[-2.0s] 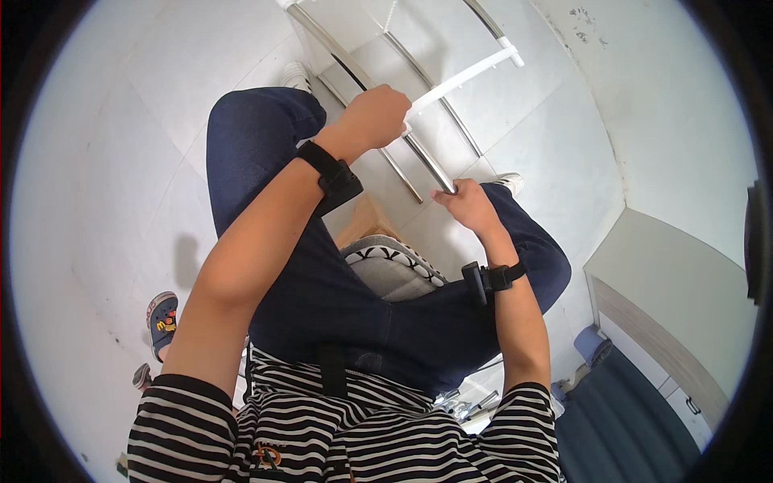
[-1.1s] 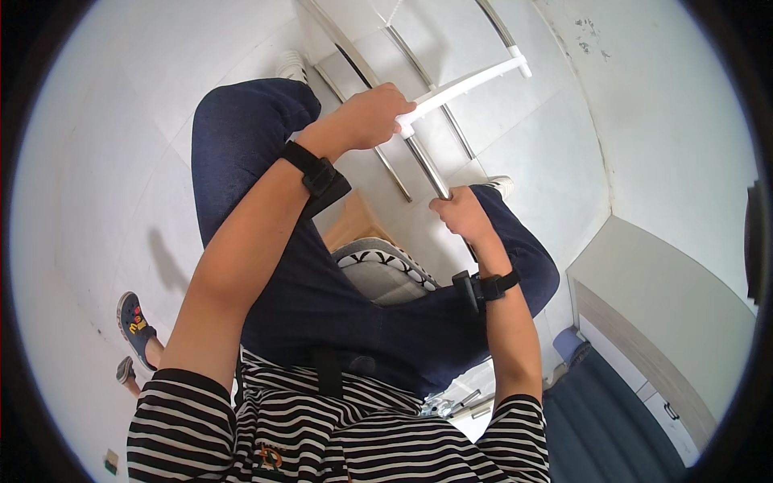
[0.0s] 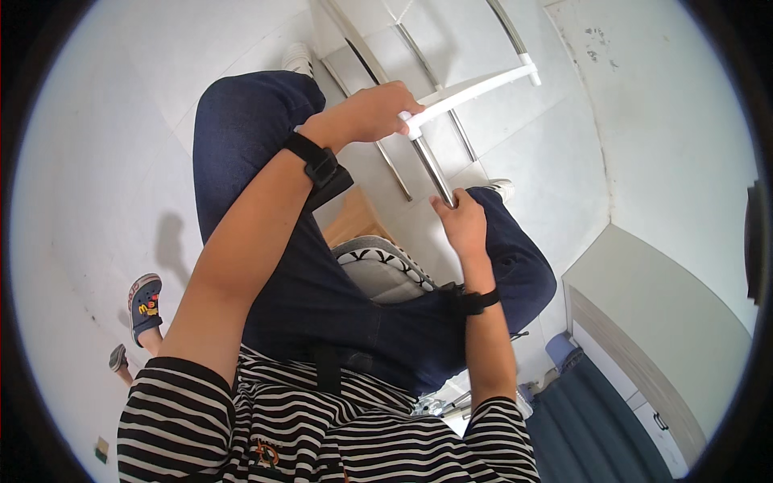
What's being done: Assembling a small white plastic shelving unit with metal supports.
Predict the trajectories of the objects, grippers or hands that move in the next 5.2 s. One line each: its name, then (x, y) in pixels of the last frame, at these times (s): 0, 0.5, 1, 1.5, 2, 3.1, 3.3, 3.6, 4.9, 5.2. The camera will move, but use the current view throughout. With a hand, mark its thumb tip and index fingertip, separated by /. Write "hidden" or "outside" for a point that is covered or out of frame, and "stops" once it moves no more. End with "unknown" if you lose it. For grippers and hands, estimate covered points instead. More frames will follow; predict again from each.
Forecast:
white shelving unit with metal supports: (420, 58) (420, 55) (422, 47) (423, 45) (421, 50) (432, 76) (430, 73) (424, 73) (448, 46) (443, 47)
long metal support tube: (440, 181) (438, 180) (435, 183) (429, 181) (441, 199) (401, 203) (401, 204) (401, 219) (411, 226) (412, 227)
long metal support tube: hidden hidden hidden hidden hidden (397, 401) (399, 401) (404, 408) (521, 159) (524, 160)
left hand: (402, 127)/(421, 109) (401, 130)/(419, 111) (397, 130)/(416, 111) (394, 128)/(412, 110) (419, 125)/(417, 101) (385, 116)/(393, 98) (387, 116)/(393, 94) (390, 131)/(387, 109) (480, 118)/(478, 99) (479, 114)/(478, 99)
right hand: (433, 202)/(449, 213) (439, 206)/(447, 214) (436, 207)/(451, 218) (433, 216)/(440, 220) (483, 243)/(496, 231) (410, 401)/(411, 410) (401, 398)/(402, 408) (405, 408)/(406, 412) (523, 170)/(527, 173) (523, 169)/(525, 171)

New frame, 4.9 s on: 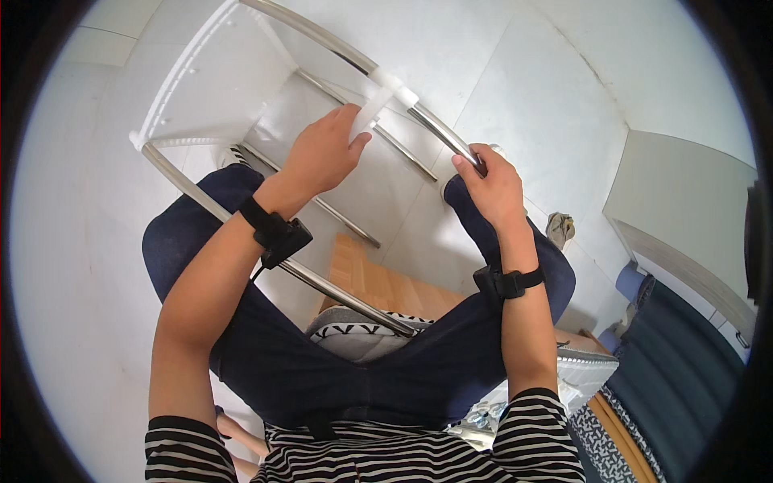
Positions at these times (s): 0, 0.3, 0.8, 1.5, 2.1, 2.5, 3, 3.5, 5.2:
white shelving unit with metal supports: (280, 91) (276, 95) (268, 95) (262, 105) (269, 110) (265, 113) (264, 110) (265, 116) (271, 111)
long metal support tube: (454, 142) (457, 142) (462, 141) (468, 142) (477, 142) (468, 141) (471, 142) (466, 146) (469, 151)
left hand: (366, 136)/(356, 113) (363, 133)/(358, 113) (364, 132)/(360, 109) (366, 130)/(365, 110) (369, 133)/(370, 104) (368, 133)/(370, 108) (371, 135)/(375, 107) (371, 135)/(376, 111) (375, 135)/(366, 117)
right hand: (461, 157)/(474, 152) (459, 157)/(471, 151) (461, 151)/(474, 141) (476, 169)/(494, 170) (483, 174)/(498, 184) (468, 154)/(494, 174) (469, 173)/(485, 178) (465, 175)/(482, 176) (457, 208)/(478, 181)

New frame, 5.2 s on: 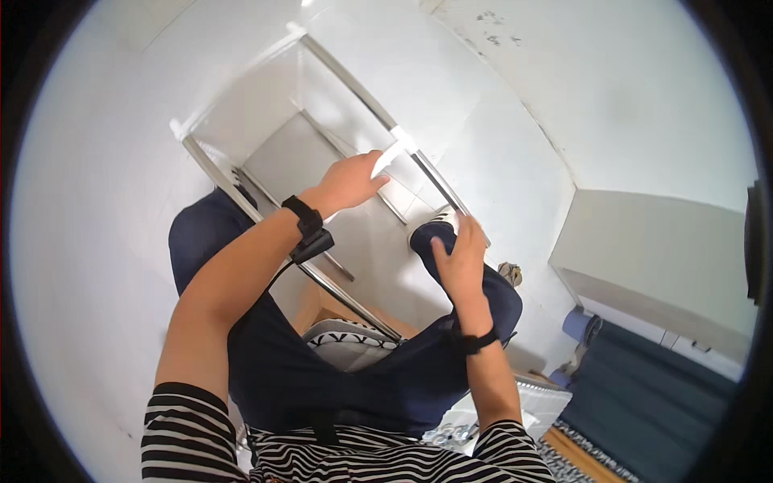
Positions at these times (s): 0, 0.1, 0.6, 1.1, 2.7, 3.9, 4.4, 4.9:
white shelving unit with metal supports: (302, 139) (318, 160) (444, 319) (418, 309) (414, 274) (469, 330) (384, 226) (385, 221)
long metal support tube: (350, 302) (356, 311) (360, 306) (350, 307) (353, 244) (208, 169) (212, 187) (212, 187)
long metal support tube: (452, 197) (452, 196) (450, 193) (436, 180) (444, 118) (305, 17) (295, 45) (295, 45)
left hand: (383, 176)/(376, 161) (374, 182)/(367, 163) (246, 168)/(235, 176) (230, 161)/(227, 163) (289, 179)/(295, 172) (268, 177)/(267, 169) (263, 166)/(265, 171) (266, 166)/(261, 171)
right hand: (438, 239)/(456, 219) (413, 278)/(421, 264) (347, 295)/(356, 277) (338, 304)/(350, 296) (447, 263)/(437, 266) (445, 256)/(456, 250) (457, 302)/(482, 288) (494, 414)/(502, 420)

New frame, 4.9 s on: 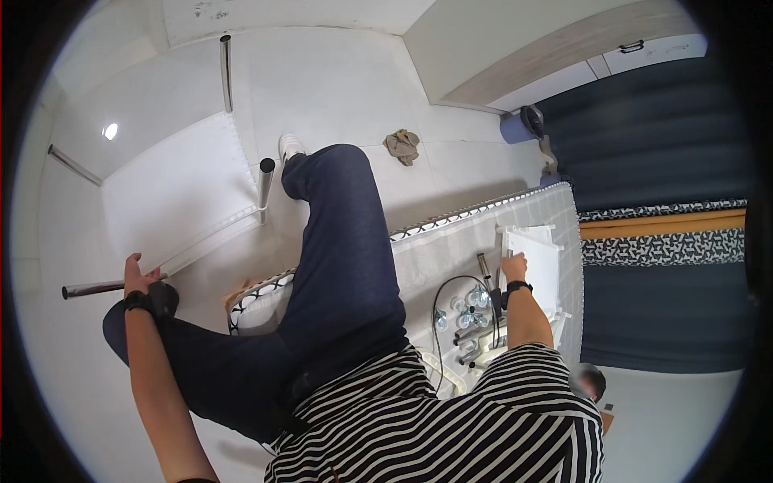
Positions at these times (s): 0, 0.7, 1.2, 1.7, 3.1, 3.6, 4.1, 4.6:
white plastic shelf tray: (534, 272) (532, 269) (534, 269) (542, 258) outside (63, 164) (72, 172) (106, 180)
left hand: (139, 251)/(144, 258) (141, 258)/(141, 266) (145, 260)/(145, 263) (153, 254)/(154, 256) (142, 246)/(148, 246) (89, 293)/(97, 233) (95, 267)/(100, 226) (90, 311)/(90, 265)
right hand: (503, 257)/(518, 254) (499, 271)/(507, 268) (507, 278)/(519, 270) (555, 267)/(559, 262) outside (277, 80)/(264, 88) (274, 98)/(265, 105) (335, 233)/(276, 189)

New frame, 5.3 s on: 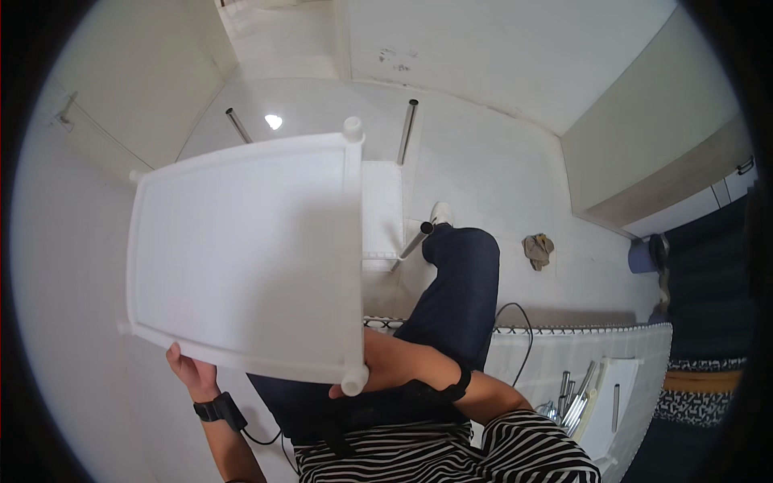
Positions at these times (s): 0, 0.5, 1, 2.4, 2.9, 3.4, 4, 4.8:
white plastic shelf tray: (248, 254) (255, 302) (255, 322) (269, 292) (271, 299) (273, 289) (271, 289) (279, 293)
short metal tube: hidden hidden hidden hidden (359, 328) (346, 320) (347, 321) hidden
left hand: (175, 346)/(177, 314) (206, 389)/(209, 360) (226, 408)/(244, 385) (300, 327)/(297, 311) (312, 321)/(309, 308) (300, 314)/(294, 303) (300, 315)/(294, 303) (312, 332)/(309, 318)
right hand: (338, 395)/(322, 363) (345, 407)/(330, 387) (350, 394)/(333, 374) (314, 327)/(325, 332) (345, 314)/(340, 316) (368, 300)/(358, 287) (370, 299)/(374, 293) (334, 338)/(337, 335)

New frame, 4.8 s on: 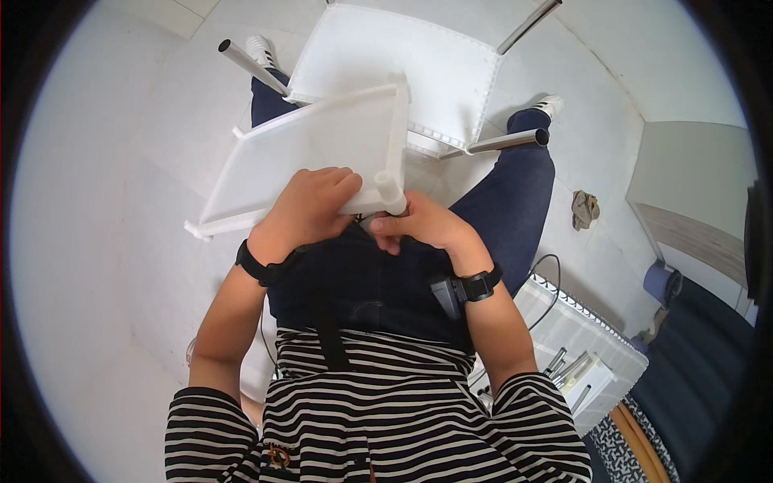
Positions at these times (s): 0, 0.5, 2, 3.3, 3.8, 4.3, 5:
white plastic shelf tray: (316, 151) (312, 150) (312, 156) (309, 160) (300, 161) (301, 162) (290, 168)
short metal tube: hidden hidden hidden hidden hidden (388, 209) (361, 209)
left hand: (345, 210)/(348, 192) (391, 218)/(404, 180) (403, 194)/(399, 190) (413, 200)/(404, 193) (409, 173)/(394, 181) (405, 163)/(391, 174) (393, 150)/(391, 154)
right hand: (373, 226)/(376, 223) (370, 232)/(382, 225) (366, 233)/(370, 228) (378, 227)/(376, 211) (367, 226)/(373, 218) (365, 209)/(373, 196) (353, 222)/(379, 224)

